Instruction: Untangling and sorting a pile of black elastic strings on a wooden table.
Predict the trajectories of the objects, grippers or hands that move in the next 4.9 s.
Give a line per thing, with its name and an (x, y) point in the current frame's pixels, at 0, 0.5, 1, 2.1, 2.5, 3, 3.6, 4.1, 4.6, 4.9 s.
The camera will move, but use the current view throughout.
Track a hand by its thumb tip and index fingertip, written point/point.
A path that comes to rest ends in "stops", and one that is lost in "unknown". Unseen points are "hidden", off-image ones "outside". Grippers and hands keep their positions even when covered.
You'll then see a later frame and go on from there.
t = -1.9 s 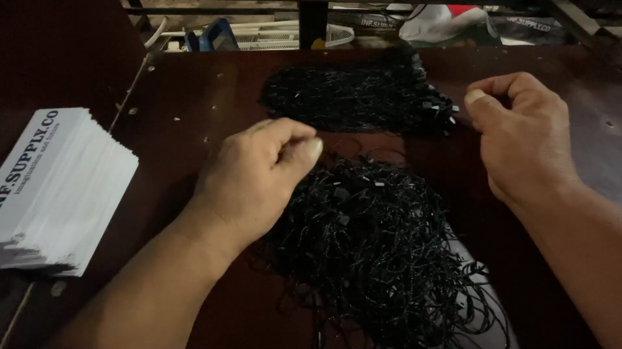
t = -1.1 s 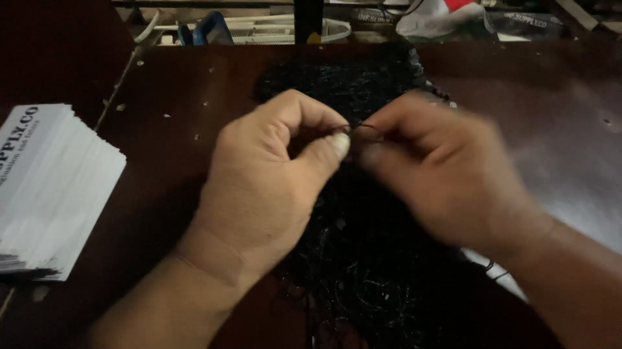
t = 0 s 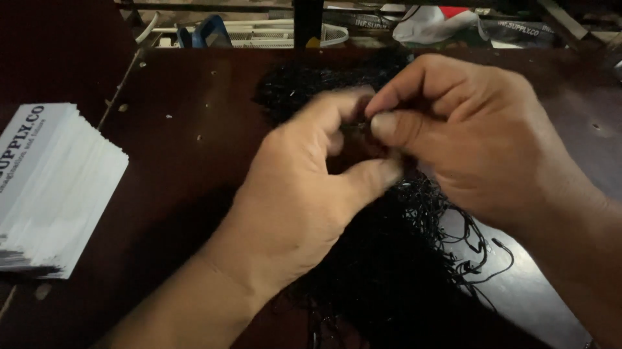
black elastic string: (364, 131) (382, 136) (379, 141) (340, 136) (345, 145) (434, 142) (414, 139) (399, 139) (366, 107) (359, 100)
left hand: (400, 165)/(396, 112) (330, 132)/(330, 161) (328, 126)/(334, 151) (332, 94)/(334, 100) (267, 97)/(269, 98) (293, 128)/(288, 148) (277, 166)/(341, 117) (429, 172)/(409, 173) (277, 110)/(273, 134) (271, 98)/(268, 117)
right hand: (372, 124)/(370, 114) (437, 133)/(447, 119) (448, 153)/(437, 146) (357, 162)/(361, 170) (436, 159)/(425, 168) (472, 121)/(453, 116) (437, 129)/(434, 112) (401, 133)/(408, 119) (455, 103)/(457, 101) (452, 90)/(449, 94)

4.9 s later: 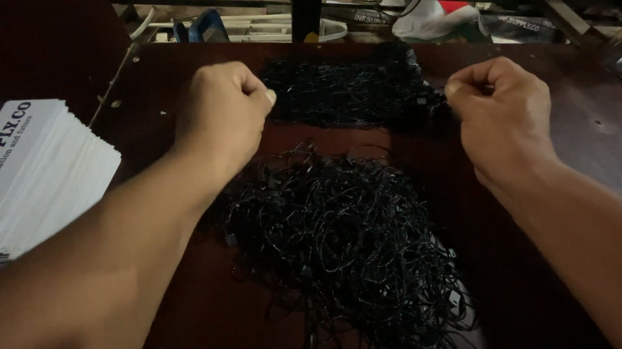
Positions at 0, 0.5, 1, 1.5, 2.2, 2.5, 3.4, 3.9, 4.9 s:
black elastic string: hidden hidden hidden hidden (370, 124) (373, 139) (372, 160) (368, 144) (391, 94)
left hand: (268, 93)/(264, 112) (272, 89)/(272, 100) (297, 166)/(281, 167) (278, 168)/(258, 177) (368, 131)/(365, 127) (365, 143)/(362, 143) (365, 165)/(369, 175) (347, 138)/(342, 164) (289, 105)/(300, 136)
right hand: (453, 85)/(449, 88) (437, 88)/(431, 91) (462, 79)/(462, 79) (463, 83)/(462, 84) (365, 156)/(372, 142) (359, 165)/(365, 154) (379, 164)/(384, 155) (384, 144)/(375, 137) (497, 73)/(484, 85)

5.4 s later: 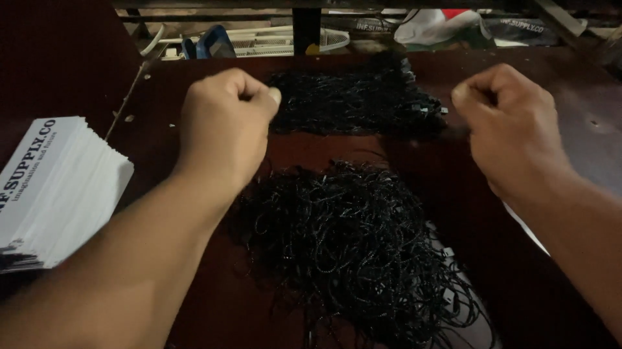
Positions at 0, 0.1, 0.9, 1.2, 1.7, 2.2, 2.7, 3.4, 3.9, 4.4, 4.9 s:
black elastic string: (365, 97) (359, 95) (350, 91) hidden hidden hidden hidden hidden hidden hidden hidden
black elastic string: hidden hidden hidden hidden (278, 183) (272, 167) (284, 174) (350, 169) (347, 161) (396, 119) (394, 131)
left hand: (275, 92)/(269, 116) (272, 89)/(270, 110) (260, 93)/(255, 90) (276, 181)/(269, 177) (267, 191)/(278, 179) (270, 171)/(267, 172) (284, 168)/(293, 165) (364, 157)/(357, 153) (338, 152)/(353, 138) (353, 100)/(324, 51) (298, 173)/(303, 210)
right hand: (460, 90)/(457, 98) (448, 85)/(447, 92) (445, 81)/(441, 86) (460, 84)/(459, 88) (463, 90)/(458, 93) (466, 86)/(463, 90) (461, 88)/(459, 94) (377, 155)/(362, 149) (401, 131)/(403, 130) (420, 105)/(415, 94) (491, 78)/(486, 78)

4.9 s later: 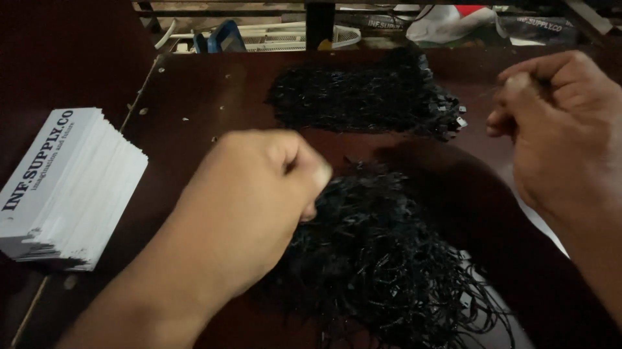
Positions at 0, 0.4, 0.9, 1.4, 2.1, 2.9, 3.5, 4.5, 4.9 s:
black elastic string: (413, 131) (489, 139) (420, 139) (384, 100) (364, 96) hidden hidden hidden hidden
black elastic string: hidden hidden hidden hidden hidden (270, 201) (258, 202) (242, 194) (253, 191)
left hand: (314, 172)/(320, 210) (293, 192)/(308, 183) (414, 154)/(374, 60) (289, 106)/(283, 129) (278, 97)/(279, 96) (270, 206)/(271, 202) (248, 206)/(252, 206) (237, 198)/(249, 191) (247, 191)/(259, 177)
right hand: (515, 78)/(510, 78) (526, 90)/(520, 94) (417, 134)/(410, 132) (486, 88)/(485, 90) (459, 86)/(450, 87) (503, 90)/(504, 92) (526, 125)/(516, 130) (517, 133)/(511, 145) (517, 133)/(512, 135)

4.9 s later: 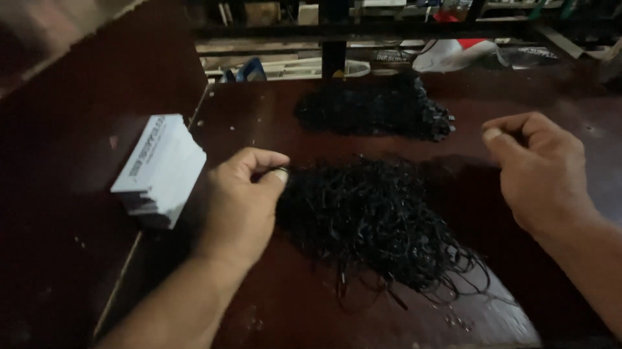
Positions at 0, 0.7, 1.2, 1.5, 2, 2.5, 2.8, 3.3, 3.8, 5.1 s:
tangled pile of black strings: (369, 223) (369, 223) (369, 223) (369, 223) (370, 220) (374, 226) (358, 227) (321, 237) stops
black elastic string: (285, 172) (362, 151) (380, 155) (383, 148) (379, 131) (401, 129) (445, 138) (457, 133) (424, 133) (425, 132)
left hand: (281, 170)/(289, 161) (360, 149)/(364, 137) (382, 153)/(391, 125) (372, 149)/(385, 136) (291, 179)/(310, 178) (358, 213)/(345, 178) (279, 209)/(318, 162) (293, 164)/(307, 135) (394, 124)/(399, 139) (408, 114)/(364, 64)
right hand: (491, 129)/(488, 132) (365, 153)/(362, 135) (376, 165)/(386, 167) (387, 145)/(396, 142) (434, 89)/(434, 87) (422, 98)/(413, 100) (477, 101)/(474, 98) (483, 109)/(476, 94) (433, 109)/(422, 109) (422, 120)/(426, 122)

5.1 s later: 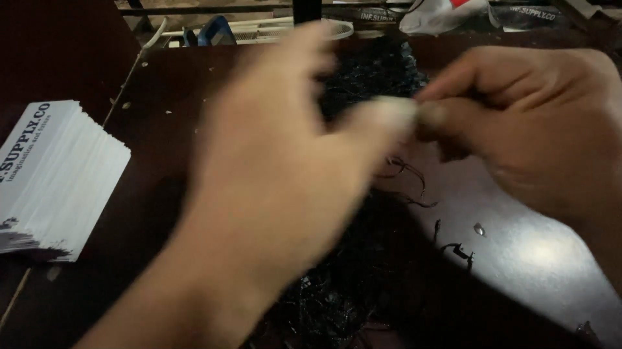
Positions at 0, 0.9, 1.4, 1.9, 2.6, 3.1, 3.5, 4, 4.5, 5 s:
tangled pile of black strings: (326, 271) (326, 271) (326, 271) (326, 271) (302, 247) (322, 239) (314, 236) (322, 246) stops
black elastic string: (416, 121) (367, 78) (362, 78) (359, 75) hidden hidden hidden hidden hidden hidden
black elastic string: hidden hidden hidden hidden hidden hidden hidden (295, 173) (361, 154) (371, 153)
left hand: (395, 106)/(332, 24) (279, 78)/(270, 99) (283, 82)/(275, 96) (275, 75)/(270, 85) (245, 184)/(253, 180) (303, 185)/(289, 160) (264, 155)/(290, 156) (290, 175)/(294, 186) (350, 160)/(334, 178) (370, 143)/(376, 181)
right hand: (413, 106)/(418, 108) (455, 64)/(456, 69) (445, 62)/(442, 67) (444, 59)/(440, 68) (418, 109)/(409, 97) (372, 160)/(369, 163) (372, 163)/(364, 154) (373, 160)/(365, 154) (369, 158)/(362, 135) (364, 170)/(368, 151)

